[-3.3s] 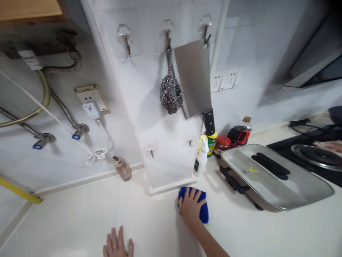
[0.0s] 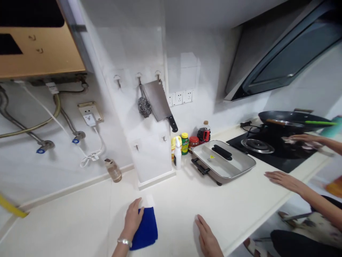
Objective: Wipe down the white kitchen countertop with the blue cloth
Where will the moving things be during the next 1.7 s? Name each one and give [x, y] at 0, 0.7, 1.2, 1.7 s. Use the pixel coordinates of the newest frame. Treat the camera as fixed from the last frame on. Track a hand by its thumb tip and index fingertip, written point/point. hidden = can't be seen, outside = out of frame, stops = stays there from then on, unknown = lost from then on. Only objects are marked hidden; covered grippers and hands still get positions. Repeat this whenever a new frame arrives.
blue cloth: [143, 228] [141, 230] [154, 214] [176, 191]
left hand: [143, 211]/[144, 203] [155, 230]/[151, 214] [166, 218]/[163, 202] [183, 200]/[187, 188]

